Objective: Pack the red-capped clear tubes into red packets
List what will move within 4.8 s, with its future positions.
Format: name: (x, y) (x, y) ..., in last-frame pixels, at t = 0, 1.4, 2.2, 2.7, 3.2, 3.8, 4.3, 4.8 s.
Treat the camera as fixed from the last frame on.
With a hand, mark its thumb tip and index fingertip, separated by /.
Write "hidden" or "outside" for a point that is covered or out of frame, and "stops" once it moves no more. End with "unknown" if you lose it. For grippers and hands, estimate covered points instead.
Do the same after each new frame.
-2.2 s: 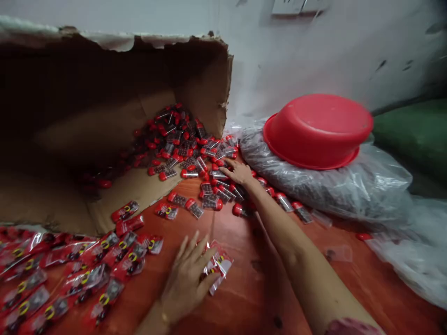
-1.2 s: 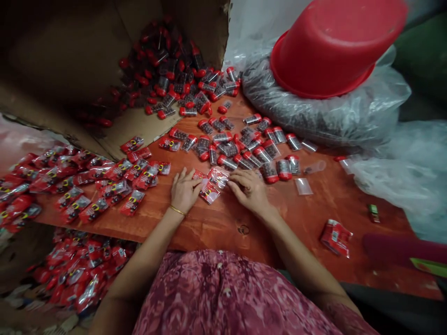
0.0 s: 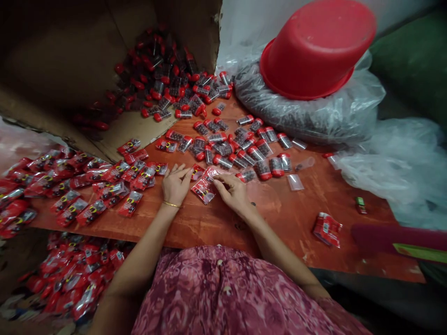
red-capped clear tube: (246, 175) (246, 175) (243, 180) (239, 198) (236, 188) (226, 176) (170, 171) hidden
red printed packet: (205, 183) (219, 175) (216, 175) (220, 176) (221, 174) (213, 169) (167, 170) hidden
red-capped clear tube: hidden hidden hidden hidden hidden (262, 165) (262, 165) (249, 177)
left hand: (192, 171)/(193, 168) (223, 180)/(222, 183) (222, 174)/(220, 180) (223, 174)/(222, 185) (233, 180)/(227, 177) (226, 171)/(223, 172) (176, 169)/(183, 174) (211, 182)/(208, 175)
right hand: (214, 180)/(210, 179) (225, 181)/(222, 190) (243, 182)/(247, 174) (245, 196)/(243, 196) (239, 187)/(237, 186) (232, 181)/(232, 174) (216, 175)/(221, 176) (253, 184)/(248, 172)

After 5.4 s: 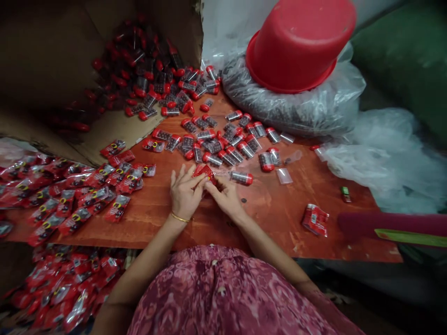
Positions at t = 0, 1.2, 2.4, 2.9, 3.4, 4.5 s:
red-capped clear tube: (242, 178) (242, 178) (238, 188) (235, 185) (233, 195) (220, 183)
left hand: (204, 179)/(205, 174) (210, 175)/(211, 177) (206, 172)/(203, 179) (205, 169)/(203, 177) (209, 171)/(210, 180) (219, 177)/(220, 183)
right hand: (207, 183)/(205, 183) (219, 175)/(215, 188) (240, 196)/(238, 180) (236, 191)/(237, 181) (242, 193)/(232, 193) (232, 184)/(228, 183)

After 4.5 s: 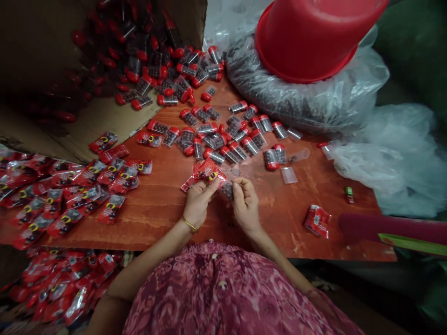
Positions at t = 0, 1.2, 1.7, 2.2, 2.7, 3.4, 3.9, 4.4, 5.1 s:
red-capped clear tube: (270, 159) (244, 175) (239, 178) (248, 176) (244, 171) (249, 182) (234, 201) (237, 197) (229, 192)
red printed packet: hidden (202, 171) (206, 170) (205, 176) (204, 172) (208, 172) (209, 178) stops
left hand: (223, 180)/(223, 186) (182, 170)/(182, 168) (204, 171)/(205, 168) (212, 181)/(212, 181) (202, 170)/(201, 175) (208, 171)/(207, 179) (214, 176)/(215, 180) (212, 174)/(215, 178) (223, 182)/(218, 176)
right hand: (235, 186)/(231, 184) (253, 183)/(241, 173) (228, 175)/(227, 171) (216, 177)/(221, 194) (233, 169)/(239, 168) (251, 188)/(249, 180) (245, 202)/(234, 201) (245, 195)/(235, 195) (239, 192)/(229, 189)

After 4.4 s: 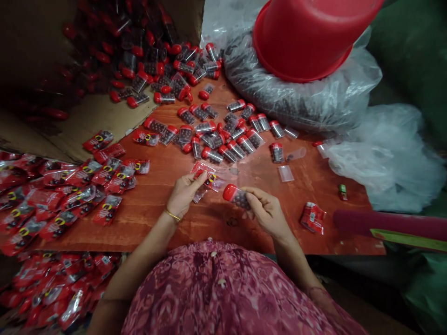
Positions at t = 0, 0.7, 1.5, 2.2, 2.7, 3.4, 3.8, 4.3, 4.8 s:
red-capped clear tube: (236, 196) (228, 191) (224, 186) (225, 186) (222, 178) (215, 175) (132, 165) hidden hidden
red printed packet: (207, 174) (211, 176) (204, 169) (206, 172) (203, 171) (209, 170) (126, 164) hidden hidden
red-capped clear tube: (277, 153) (277, 153) (277, 153) (277, 153) (277, 153) (277, 153) (278, 150) (247, 172) (245, 172)
left hand: (211, 173)/(214, 177) (222, 181)/(216, 175) (208, 167)/(205, 172) (213, 170)/(211, 178) (214, 172)/(214, 173) (218, 173)/(222, 179) (120, 157)/(140, 162) (209, 176)/(206, 170) (202, 172)/(207, 173)
right hand: (244, 194)/(234, 194) (238, 191)/(228, 188) (228, 192)/(224, 186) (234, 194)/(222, 191) (229, 186)/(228, 170) (215, 186)/(219, 184) (252, 153)/(258, 148) (242, 178)/(250, 168) (212, 180)/(213, 171)

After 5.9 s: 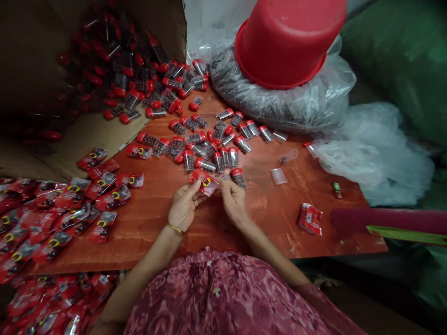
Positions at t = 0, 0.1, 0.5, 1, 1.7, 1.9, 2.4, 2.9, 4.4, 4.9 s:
red-capped clear tube: (238, 178) (237, 178) (241, 185) (227, 201) (226, 202) (225, 199) (215, 190) (212, 187) (206, 189) (199, 186)
red printed packet: (205, 181) (199, 181) (200, 185) (208, 187) (208, 188) (208, 187) (201, 180) (202, 179) (195, 181) (190, 180)
left hand: (203, 179)/(201, 183) (199, 178)/(197, 183) (200, 177)/(201, 185) (210, 185)/(209, 187) (209, 185)/(211, 187) (211, 185)/(211, 185) (213, 187)/(212, 184) (215, 186)/(216, 185) (202, 183)/(212, 187) (192, 183)/(206, 191)
right hand: (222, 181)/(214, 190) (226, 181)/(228, 176) (244, 190)/(240, 183) (233, 201)/(224, 202) (233, 199)/(224, 204) (233, 200)/(224, 202) (222, 198)/(215, 193) (217, 197)/(218, 191) (208, 200)/(211, 193) (203, 196)/(205, 193)

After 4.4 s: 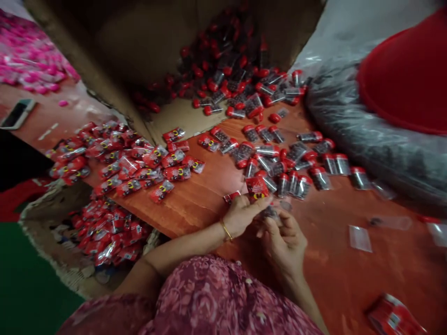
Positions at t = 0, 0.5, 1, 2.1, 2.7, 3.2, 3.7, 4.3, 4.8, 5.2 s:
red-capped clear tube: hidden hidden hidden (282, 187) (284, 188) (284, 188) (284, 188) (286, 192) (283, 227) (279, 222)
red printed packet: hidden hidden hidden (244, 189) (255, 187) (276, 182) (264, 189) (254, 180) (266, 198) (267, 198)
red printed packet: (233, 197) (233, 197) (233, 197) hidden hidden (247, 190) (252, 194) (259, 200) hidden hidden
left hand: (274, 197)/(276, 205) (259, 191)/(266, 205) (268, 203)/(265, 219) (244, 194)/(244, 188) (250, 190)/(251, 181) (248, 190)/(246, 185) (268, 190)/(261, 196) (262, 180)/(255, 186) (272, 189)/(262, 197) (272, 193)/(268, 195)
right hand: (267, 216)/(269, 210) (263, 209)/(263, 207) (264, 208)/(276, 218) (272, 201)/(277, 193) (259, 195)/(252, 202) (280, 190)/(272, 202) (269, 195)/(262, 206) (286, 195)/(281, 187) (287, 225)/(274, 224) (286, 218)/(273, 226)

